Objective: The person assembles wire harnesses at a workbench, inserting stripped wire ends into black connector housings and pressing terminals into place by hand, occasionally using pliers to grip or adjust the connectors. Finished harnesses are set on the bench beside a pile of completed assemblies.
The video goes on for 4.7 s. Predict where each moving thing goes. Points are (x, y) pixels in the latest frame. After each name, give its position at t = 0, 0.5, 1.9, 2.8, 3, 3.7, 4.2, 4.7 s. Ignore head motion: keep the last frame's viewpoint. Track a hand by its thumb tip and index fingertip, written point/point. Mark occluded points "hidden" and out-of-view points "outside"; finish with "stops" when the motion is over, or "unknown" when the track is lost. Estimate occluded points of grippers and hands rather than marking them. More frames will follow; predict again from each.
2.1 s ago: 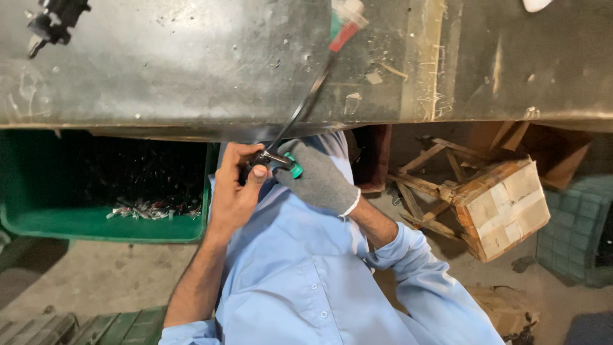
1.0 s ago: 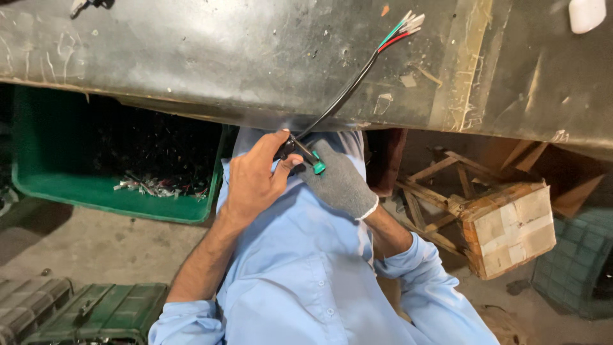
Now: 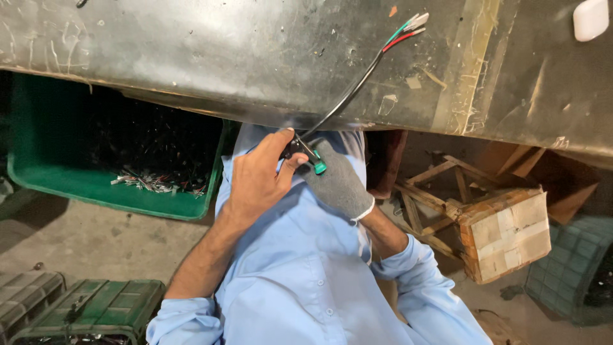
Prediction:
black switch with wire harness: (300, 140) (304, 141) (312, 151) (304, 142) (304, 142) (317, 162) (319, 176) (307, 146)
green-handled pliers: (315, 160) (320, 160) (325, 164) (319, 159) (319, 159) (325, 163) (330, 167) (324, 166)
left hand: (305, 156)/(292, 134) (305, 158)/(294, 139) (303, 159)/(305, 149) (310, 161)/(294, 136) (310, 159)/(295, 135) (310, 181)/(308, 160) (320, 195)/(317, 169) (316, 166)/(300, 139)

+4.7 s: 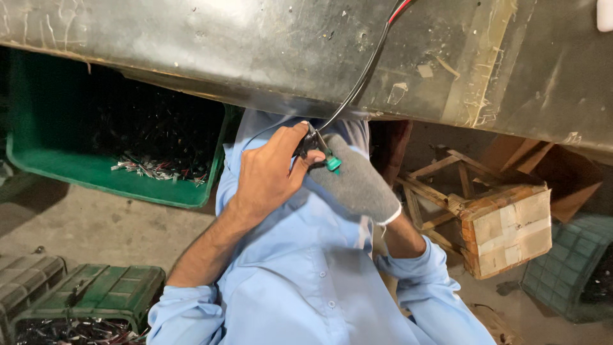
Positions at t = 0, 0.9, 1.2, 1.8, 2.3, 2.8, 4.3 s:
black switch with wire harness: (312, 135) (321, 155) (323, 162) (306, 129) (322, 156) (321, 150) (310, 125)
left hand: (320, 156)/(305, 127) (320, 171)/(318, 152) (322, 179)/(321, 159) (316, 144)/(300, 119) (321, 171)/(319, 153) (323, 168)/(314, 143) (321, 140)/(305, 114)
right hand: (312, 167)/(325, 151) (321, 158)/(326, 140) (323, 159)/(328, 145) (312, 162)/(317, 142) (325, 154)/(327, 139) (321, 162)/(324, 147) (315, 154)/(322, 139)

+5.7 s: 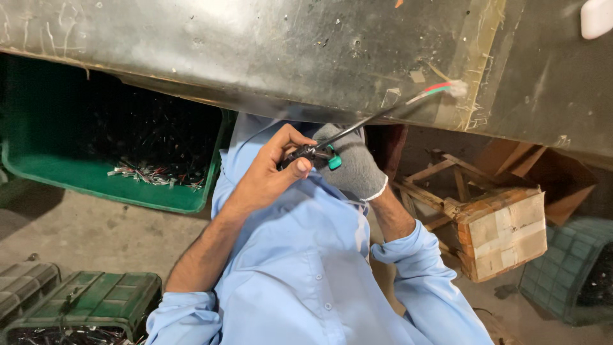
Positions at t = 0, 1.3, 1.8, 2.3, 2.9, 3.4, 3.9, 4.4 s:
black switch with wire harness: (311, 149) (303, 131) (309, 147) (305, 140) (313, 149) (303, 133) (312, 149) (251, 77)
green-handled pliers: (329, 156) (323, 151) (326, 154) (326, 160) (332, 157) (324, 157) (331, 159) (347, 140)
left hand: (311, 163)/(312, 149) (314, 147)/(294, 121) (307, 159)/(306, 148) (315, 157)/(299, 133) (314, 164)/(312, 150) (314, 149)/(296, 125) (310, 160)/(310, 153) (267, 90)/(242, 63)
right hand: (316, 157)/(318, 146) (310, 161)/(319, 145) (314, 160)/(317, 147) (310, 167)/(321, 153) (317, 163)/(320, 146) (310, 163)/(321, 148) (316, 160)/(319, 146) (326, 147)/(337, 123)

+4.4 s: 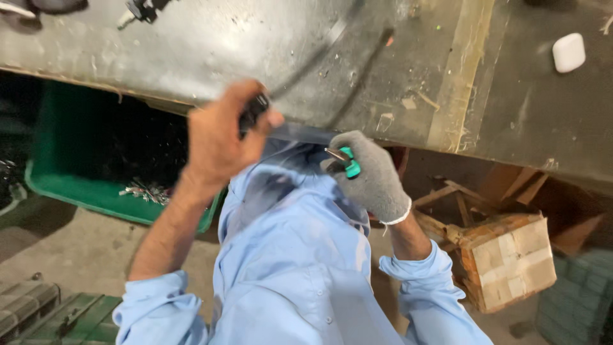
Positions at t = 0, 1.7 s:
green-handled pliers: (347, 161) (367, 94)
right hand: (327, 167)/(337, 145) (352, 100)/(374, 80)

